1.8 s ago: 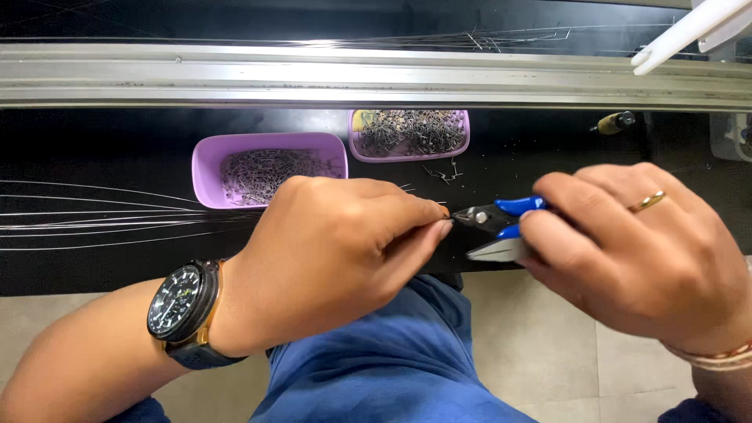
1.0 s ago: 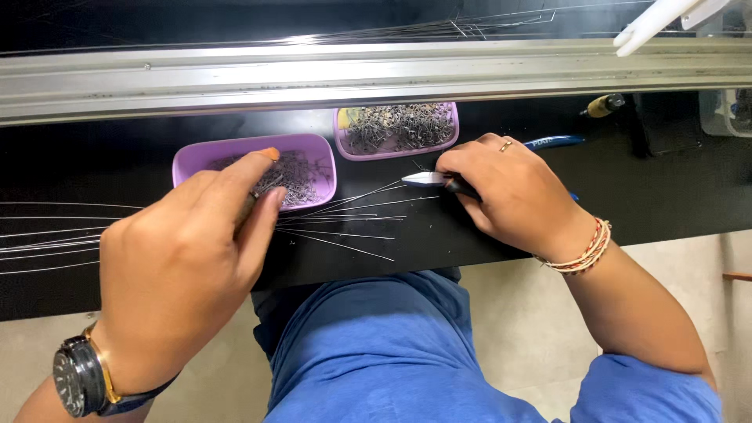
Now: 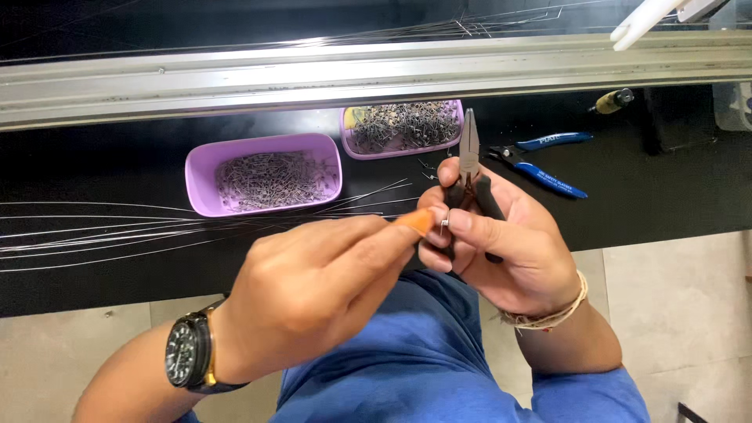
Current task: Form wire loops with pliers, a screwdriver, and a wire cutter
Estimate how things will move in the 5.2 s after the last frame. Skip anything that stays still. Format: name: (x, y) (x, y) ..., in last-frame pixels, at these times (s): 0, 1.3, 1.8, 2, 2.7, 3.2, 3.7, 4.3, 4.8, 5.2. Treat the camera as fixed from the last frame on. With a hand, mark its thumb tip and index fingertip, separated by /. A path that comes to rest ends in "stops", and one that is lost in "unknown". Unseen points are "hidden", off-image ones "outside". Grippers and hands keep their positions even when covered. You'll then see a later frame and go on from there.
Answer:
black-handled flat-nose pliers: (470, 179) (472, 206) (456, 227) (464, 241) (470, 240) (447, 243) (450, 248) (502, 275) (440, 336) (466, 260)
wooden-handled screwdriver: hidden (354, 234) (348, 218) (348, 218) (342, 232) (361, 222) (340, 233) (319, 287) (290, 269) (268, 254)
small coiled wire piece: (444, 220) (425, 209) (427, 191) (425, 194) (420, 195) (414, 180) (424, 208) (384, 289) (344, 384) (342, 237)
left hand: (392, 242)/(414, 214) (407, 241)/(422, 204) (401, 223)/(416, 185) (399, 226)/(411, 190) (401, 226)/(402, 194) (370, 230)/(415, 197) (407, 232)/(412, 208) (393, 294)/(382, 260) (318, 408)/(334, 366) (353, 275)/(347, 236)
right hand: (452, 219)/(447, 182) (489, 248)/(444, 189) (458, 269)/(468, 197) (479, 276)/(454, 202) (477, 292)/(466, 204) (456, 289)/(453, 207) (468, 293)/(455, 217) (512, 310)/(495, 253) (456, 325)/(407, 340) (482, 298)/(453, 235)

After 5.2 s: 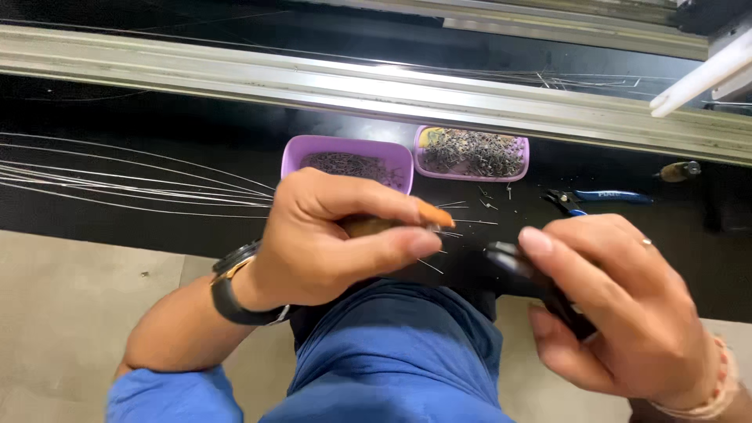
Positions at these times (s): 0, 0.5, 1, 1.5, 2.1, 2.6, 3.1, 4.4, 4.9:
black-handled flat-nose pliers: (531, 276) (481, 249) (564, 213) (495, 206) (561, 204) (552, 228) (518, 232) (530, 254) (514, 249)
wooden-handled screwdriver: (370, 228) (380, 210) (359, 203) (342, 198) (472, 238) (445, 234) (432, 210) (430, 225) (458, 210)
small coiled wire piece: (435, 228) (446, 203) hidden hidden hidden hidden hidden hidden hidden
left hand: (438, 261)/(439, 228) (434, 218)/(444, 198) (348, 163)/(359, 147) (371, 190)/(376, 159) (488, 245)/(520, 229) (487, 234)/(503, 211) (483, 219)/(495, 187) (478, 218)/(482, 193) (457, 240)/(500, 207)
right hand: (539, 314)/(524, 251) (488, 286)/(480, 216) (548, 219)/(546, 196) (503, 215)/(489, 197) (528, 234)/(531, 200) (550, 262)/(527, 211) (498, 269)/(536, 214) (520, 303)/(536, 228) (497, 274)/(533, 222)

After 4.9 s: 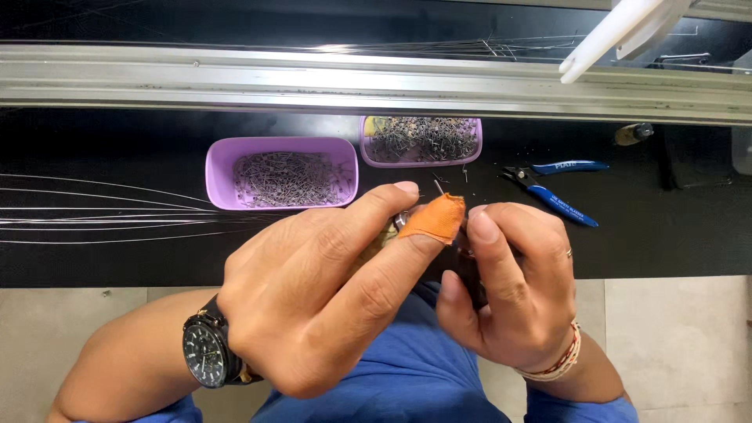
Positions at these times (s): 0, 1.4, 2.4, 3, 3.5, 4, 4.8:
blue-handled wire cutter: (548, 186) (548, 186) (548, 186) (548, 186) (548, 186) (560, 208) (487, 234)
black-handled flat-nose pliers: (466, 253) (493, 285) (446, 357) (453, 253) (514, 224) (587, 205) (523, 258)
wooden-handled screwdriver: (385, 235) (353, 260) hidden (315, 238) (324, 224) (365, 222) (415, 234)
small coiled wire piece: (441, 189) (423, 252) (349, 388) (397, 212) (393, 195) (413, 172) (449, 181)
left hand: (384, 274)/(435, 224) (421, 291)/(417, 251) (328, 414)/(342, 374) (381, 241)/(389, 210) (386, 224)/(389, 192) (415, 220)/(410, 181) (451, 229)/(438, 187)
right hand: (453, 279)/(482, 224) (501, 335)/(489, 257) (462, 344)/(411, 354) (465, 295)/(453, 219) (512, 246)/(510, 193) (558, 234)/(585, 199) (487, 268)/(508, 224)

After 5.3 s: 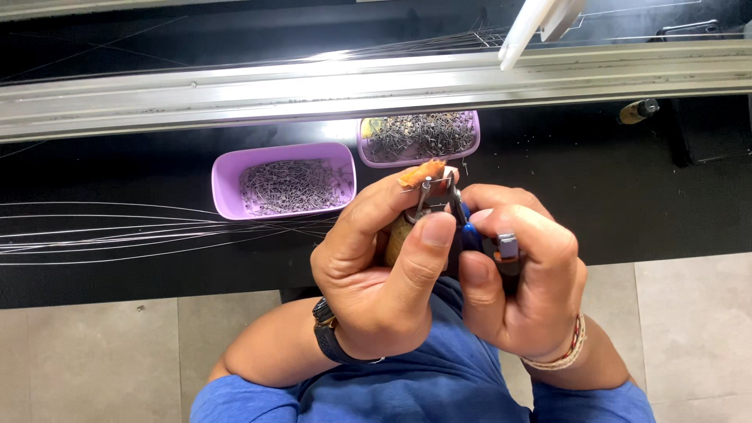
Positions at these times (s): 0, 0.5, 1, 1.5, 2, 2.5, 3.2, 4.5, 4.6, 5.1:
blue-handled wire cutter: (464, 223) (529, 170) (555, 168) stops
black-handled flat-nose pliers: (508, 255) (550, 179) (470, 169) (513, 181) (496, 194) (468, 231) (477, 252) (470, 264) (474, 260) (459, 253)
wooden-handled screwdriver: (402, 233) (303, 218) (251, 215) (321, 231) (407, 250) (349, 224) (340, 238) (351, 250) (348, 244) (350, 239)
small coiled wire piece: hidden hidden hidden (468, 218) (445, 205) (415, 188) (412, 207) (428, 217) (425, 215) (424, 209)
left hand: (437, 228)/(420, 186) (335, 198)/(319, 154) (272, 194)/(265, 158) (388, 245)/(396, 227) (434, 254)/(456, 237) (395, 225)/(403, 193) (390, 244)/(396, 214) (404, 255)/(404, 186) (400, 250)/(406, 203) (401, 238)/(412, 210)
right hand: (473, 262)/(493, 220) (531, 194)/(557, 167) (474, 172)/(473, 159) (469, 209)/(486, 181) (470, 229)/(474, 196) (467, 275)/(478, 195) (487, 297)/(469, 216) (481, 301)/(469, 224) (495, 305)/(461, 223) (472, 297)/(461, 224)

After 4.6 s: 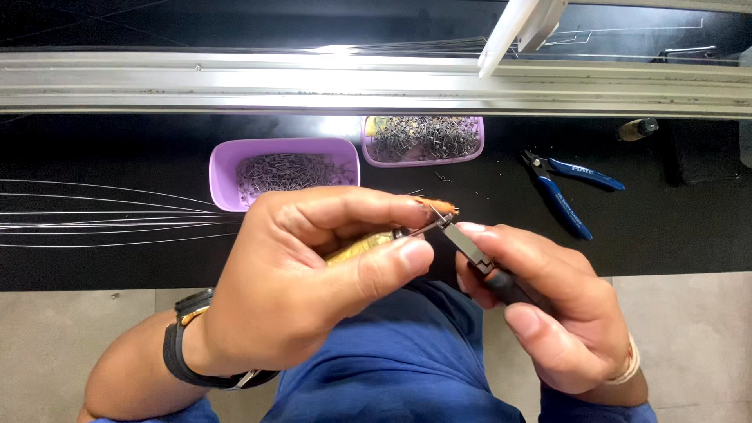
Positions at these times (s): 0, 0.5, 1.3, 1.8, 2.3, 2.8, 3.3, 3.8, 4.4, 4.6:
black-handled flat-nose pliers: (486, 268) (469, 259) (471, 319) (431, 347) (467, 266) (427, 252) (496, 194) (444, 177) (574, 266) (580, 229)
wooden-handled screwdriver: (367, 246) (367, 240) hidden hidden (291, 231) (304, 236) (286, 230) (271, 224) (414, 280) (414, 273)
small coiled wire piece: (443, 220) (440, 213) (350, 345) (340, 379) (349, 213) (381, 212) hidden hidden hidden hidden
left hand: (421, 254)/(427, 207) (420, 242)/(431, 215) (362, 338)/(358, 313) (318, 392)/(336, 358) (351, 244)/(355, 212) (361, 235)/(370, 211) (262, 180)/(272, 155) (311, 209)/(311, 169) (466, 290)/(477, 231) (463, 273)/(467, 224)
right hand: (507, 314)/(474, 229) (480, 305)/(472, 230) (491, 348)/(463, 314) (442, 338)/(402, 347) (479, 311)/(456, 244) (442, 291)/(425, 223) (489, 196)/(485, 176) (452, 191)/(440, 166) (506, 236)/(559, 231) (515, 246)/(558, 218)

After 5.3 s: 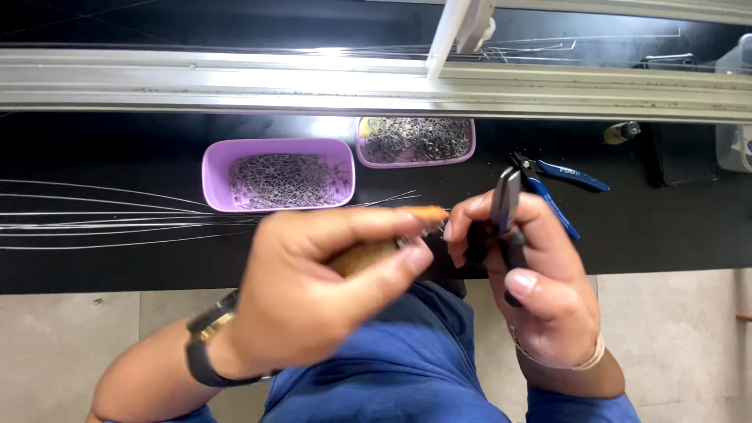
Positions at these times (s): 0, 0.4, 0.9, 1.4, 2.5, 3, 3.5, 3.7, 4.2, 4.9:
black-handled flat-nose pliers: (503, 230) (457, 248) (461, 265) (461, 276) (456, 274) (448, 271) (481, 285) (485, 302) (424, 364) (560, 231)
wooden-handled screwdriver: (367, 256) (340, 239) (338, 249) (338, 262) (329, 253) (333, 250) (325, 263) (285, 303) (248, 281) (204, 254)
small coiled wire piece: (435, 230) (412, 204) (420, 225) (423, 235) (416, 227) (415, 226) (393, 249) (347, 307) (323, 406) hidden
left hand: (421, 255)/(431, 219) (394, 247)/(399, 202) (395, 257)/(402, 224) (399, 275)/(406, 238) (386, 262)/(394, 215) (391, 257)/(399, 228) (388, 282)/(384, 252) (361, 316)/(342, 289) outside/(314, 387) (266, 228)/(251, 214)
right hand: (505, 274)/(477, 213) (449, 284)/(473, 217) (475, 303)/(453, 229) (476, 316)/(458, 237) (473, 313)/(453, 237) (461, 315)/(448, 238) (491, 338)/(474, 255) (494, 343)/(480, 283) (434, 379)/(393, 370) (527, 222)/(526, 191)

